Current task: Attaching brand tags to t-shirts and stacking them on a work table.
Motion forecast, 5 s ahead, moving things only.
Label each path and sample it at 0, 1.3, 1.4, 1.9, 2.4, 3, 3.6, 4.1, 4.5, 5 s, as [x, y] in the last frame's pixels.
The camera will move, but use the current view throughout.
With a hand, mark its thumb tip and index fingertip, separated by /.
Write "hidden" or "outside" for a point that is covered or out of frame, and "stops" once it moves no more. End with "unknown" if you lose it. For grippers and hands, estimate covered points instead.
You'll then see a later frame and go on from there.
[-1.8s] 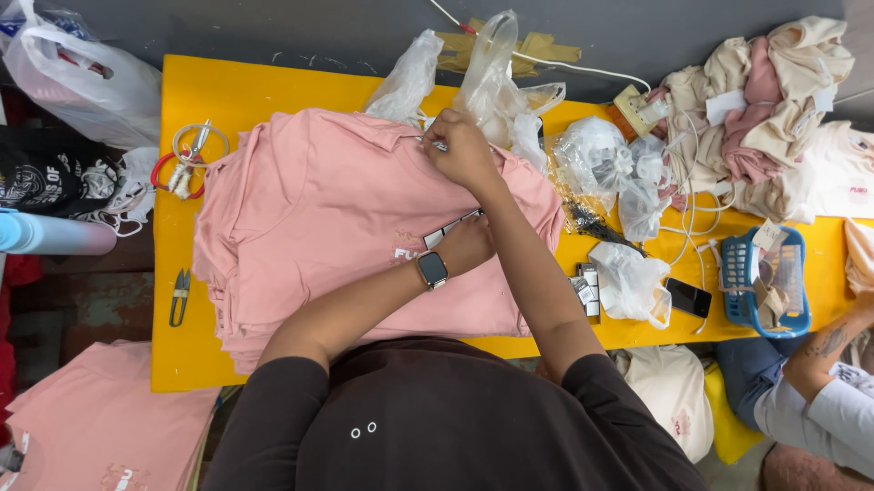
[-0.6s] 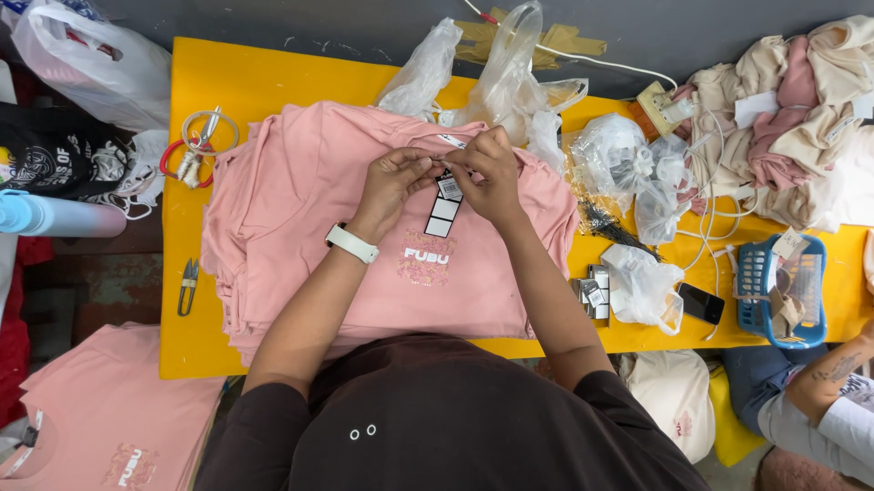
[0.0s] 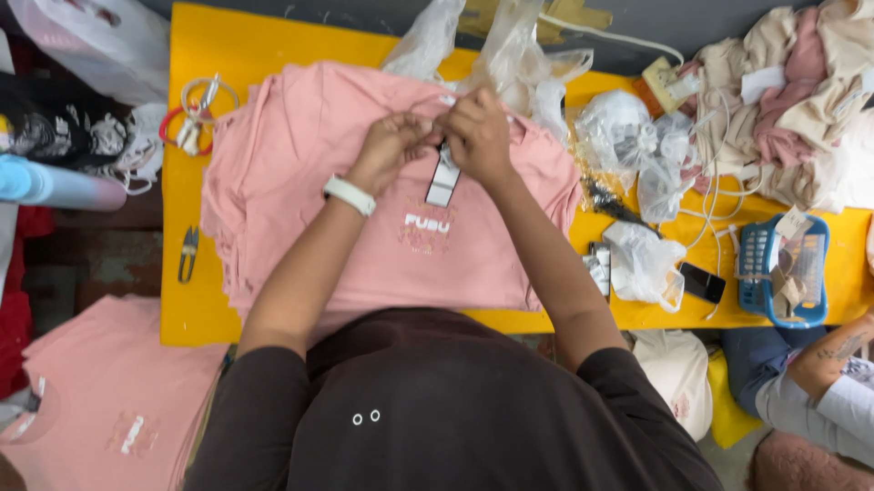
pink FUBU t-shirt: [403, 191] [322, 347] [273, 458] [35, 490] [105, 395] stops
black and white brand tags: [444, 177] [270, 299] [254, 310] [98, 484] outside hidden hidden hidden hidden hidden
black and white brand tags: hidden hidden hidden hidden hidden hidden [551, 308] [573, 315] [589, 313] [592, 241]
left hand: [429, 125]/[427, 122] outside outside outside outside [371, 393]/[372, 375] [532, 360]/[527, 353] [573, 317]/[567, 312] [587, 313]/[582, 309] [586, 238]/[583, 237]
right hand: [443, 120]/[438, 126] [463, 369]/[449, 354] [393, 388]/[380, 374] outside [225, 382]/[247, 340] [501, 347]/[502, 345] [558, 315]/[558, 317] [617, 314]/[617, 313] [622, 318]/[626, 322] [600, 274]/[609, 270]

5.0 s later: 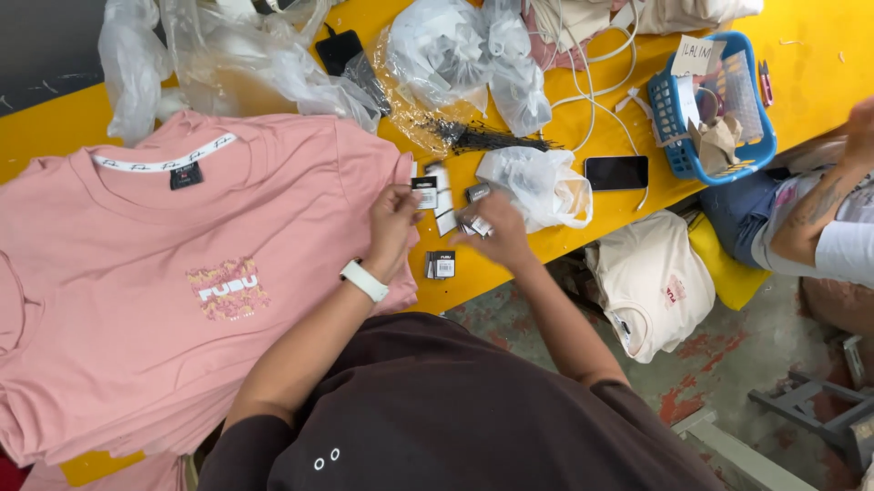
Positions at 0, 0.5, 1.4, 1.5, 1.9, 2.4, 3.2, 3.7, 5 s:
black and white brand tags: [427, 194] [348, 208] [348, 248] [371, 240] [393, 244] [420, 249] [400, 281] [311, 327] [100, 356]
thin black tag string: hidden hidden [527, 110] [534, 104] hidden hidden [441, 265] [308, 300] [143, 331]
left hand: [419, 193]/[415, 193] [336, 203]/[322, 202] [357, 241]/[348, 232] [370, 245]/[366, 236] [447, 266]/[451, 265] [420, 255]/[422, 253] [399, 294]/[408, 291] [295, 330]/[307, 329] [110, 359]/[105, 366]
right hand: [451, 226]/[465, 215] [485, 138]/[483, 131] [535, 110]/[531, 104] [544, 102]/[542, 97] [541, 115]/[534, 108] [530, 122]/[533, 111] [444, 271]/[446, 261] [319, 284]/[324, 267] [150, 333]/[168, 324]

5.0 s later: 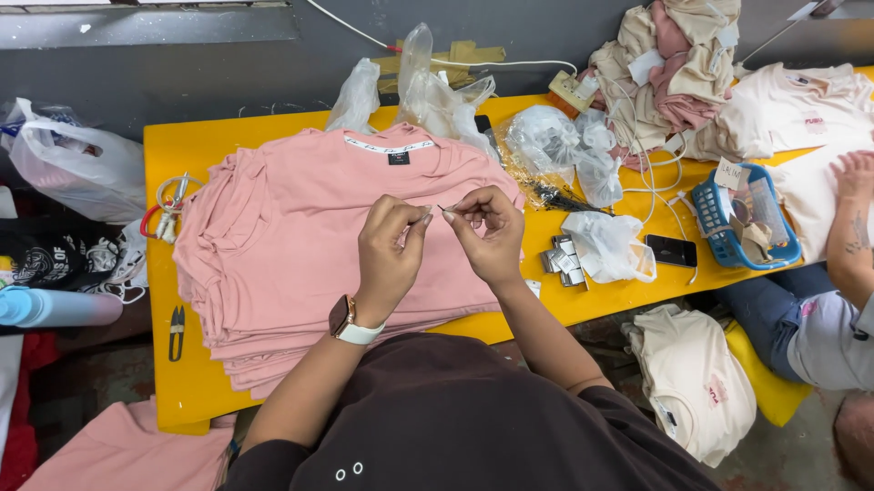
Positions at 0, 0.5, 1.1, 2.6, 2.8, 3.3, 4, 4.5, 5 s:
black and white brand tags: [426, 210] [373, 231] [396, 224] [419, 205] [419, 207] [398, 205] [393, 204] [398, 213] [408, 212]
thin black tag string: [441, 209] [414, 229] [415, 171] [410, 165] [400, 162] [375, 154] [374, 158] [381, 168] [401, 175]
left hand: [427, 215]/[427, 217] [407, 235]/[410, 235] [390, 212]/[384, 189] [439, 226]/[439, 235] [439, 225]/[436, 232] [383, 166]/[383, 163] [371, 161]/[372, 158] [376, 166]/[376, 164] [305, 204]/[297, 190]
right hand: [443, 212]/[461, 206] [421, 236]/[413, 222] [419, 152]/[419, 146] [396, 161]/[397, 147] [383, 157]/[387, 151] [378, 142]/[369, 137] [374, 149]/[362, 141] [377, 159]/[375, 156] [477, 188]/[480, 180]

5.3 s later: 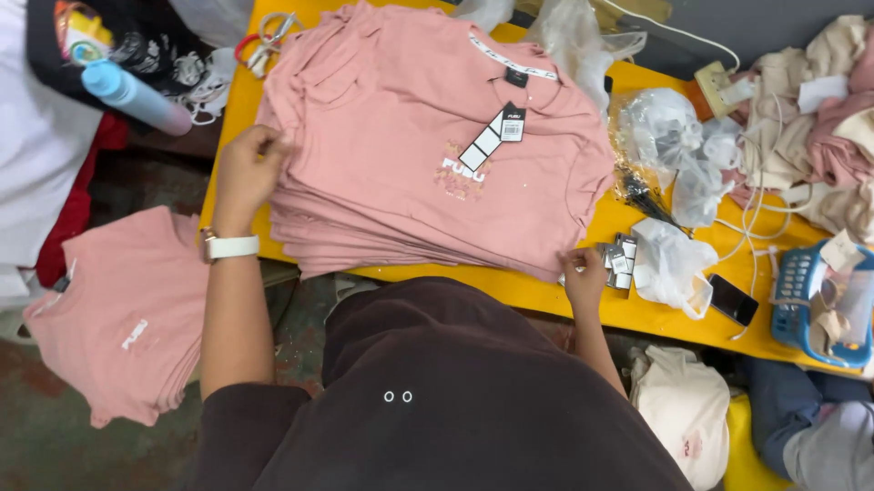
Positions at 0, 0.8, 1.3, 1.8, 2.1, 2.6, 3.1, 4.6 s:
pink FUBU t-shirt: [444, 143] [260, 364] [42, 350] [138, 296] stops
pink FUBU t-shirt: hidden [445, 146] [445, 146] [445, 146] [445, 146] [426, 156] [418, 153] [418, 153]
black and white brand tags: [494, 136] [234, 324] [79, 369] outside hidden hidden hidden hidden
black and white brand tags: hidden hidden hidden hidden hidden hidden [560, 274] [587, 190]
left hand: [287, 142]/[287, 143] outside outside [107, 461]/[105, 455] [253, 348]/[254, 339] [354, 197]/[359, 185] [486, 241]/[497, 234] [594, 182]/[594, 171]
right hand: [561, 253]/[570, 252] [420, 257]/[426, 255] [69, 206]/[56, 201] [295, 300]/[302, 269] [406, 334]/[413, 327] [526, 273]/[532, 269] [568, 275]/[571, 284] [658, 201]/[661, 199]

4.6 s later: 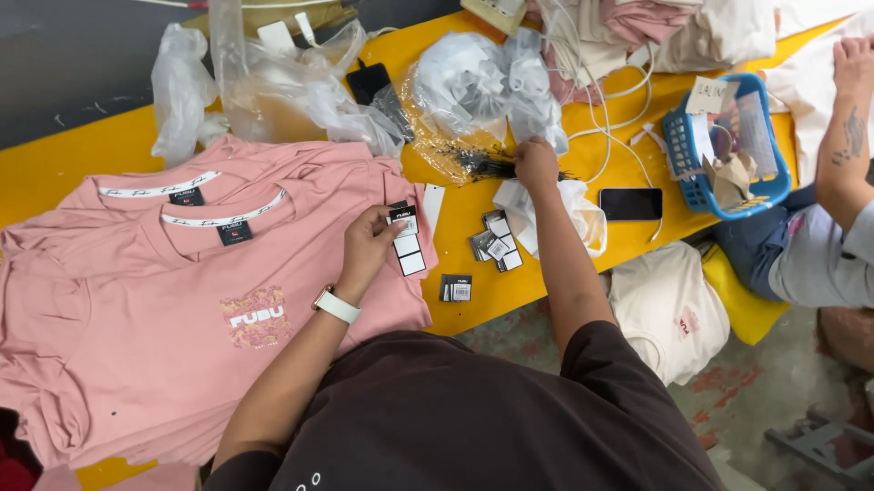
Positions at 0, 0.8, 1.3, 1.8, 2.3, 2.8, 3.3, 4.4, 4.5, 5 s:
black and white brand tags: [406, 236] [436, 253] [422, 288] [273, 375] [163, 369] [159, 356] [143, 377] [173, 366] [138, 383] [232, 327]
thin black tag string: [516, 160] [605, 120] [472, 210] [308, 327] [276, 283] [208, 322] [162, 350] [202, 339] [226, 335] [261, 222]
left hand: [407, 224]/[401, 213] [442, 247]/[445, 235] [421, 288]/[428, 283] [273, 360]/[268, 349] [157, 349]/[147, 333] [158, 338]/[148, 324] [144, 362]/[129, 356] [174, 370]/[181, 370] [193, 368]/[201, 367] [231, 301]/[215, 287]
right hand: [515, 157]/[516, 153] [614, 118]/[622, 117] [484, 207]/[487, 198] [317, 338]/[305, 326] [282, 280]/[282, 262] [224, 314]/[213, 301] [167, 354]/[158, 347] [202, 346]/[192, 337] [229, 339]/[219, 331] [267, 213]/[270, 208]

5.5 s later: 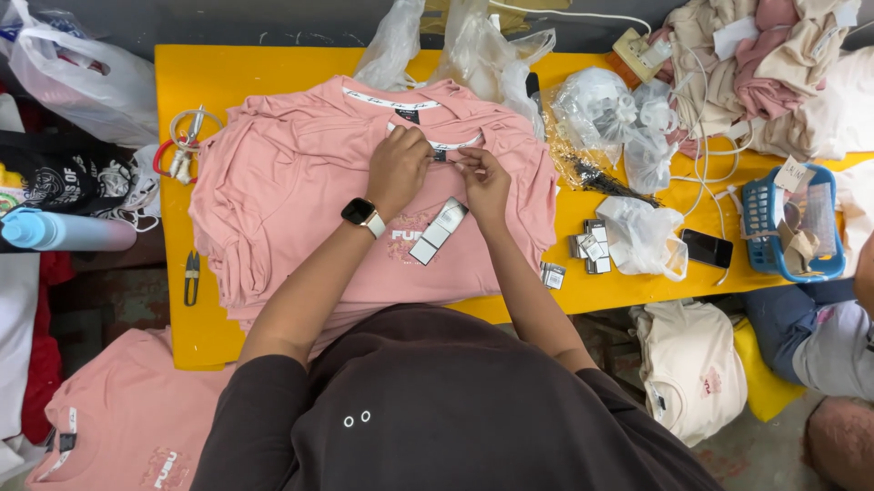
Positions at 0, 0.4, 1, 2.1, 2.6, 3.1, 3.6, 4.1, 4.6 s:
pink FUBU t-shirt: [382, 218] [382, 218] [382, 218] [382, 218] [382, 218] [382, 218] [382, 218] [387, 217] [295, 402]
black and white brand tags: [438, 230] [438, 230] [438, 230] [441, 199] [439, 200] [440, 203] [442, 209] [450, 199] [309, 307]
thin black tag string: [453, 161] [450, 158] [446, 156] [419, 148] [419, 159] [416, 159] [413, 173] hidden hidden
left hand: [432, 159]/[429, 158] [432, 158]/[430, 159] [434, 158]/[430, 158] [418, 164]/[405, 137] [414, 164]/[407, 146] [415, 165]/[414, 156] [404, 177]/[398, 176] [268, 269]/[248, 272] outside
right hand: [458, 163]/[460, 148] [450, 161]/[441, 143] [451, 164]/[456, 144] [428, 147]/[419, 142] [423, 155]/[420, 157] [419, 154]/[416, 160] [434, 171]/[426, 154] [539, 270]/[546, 271] [452, 336]/[430, 309]

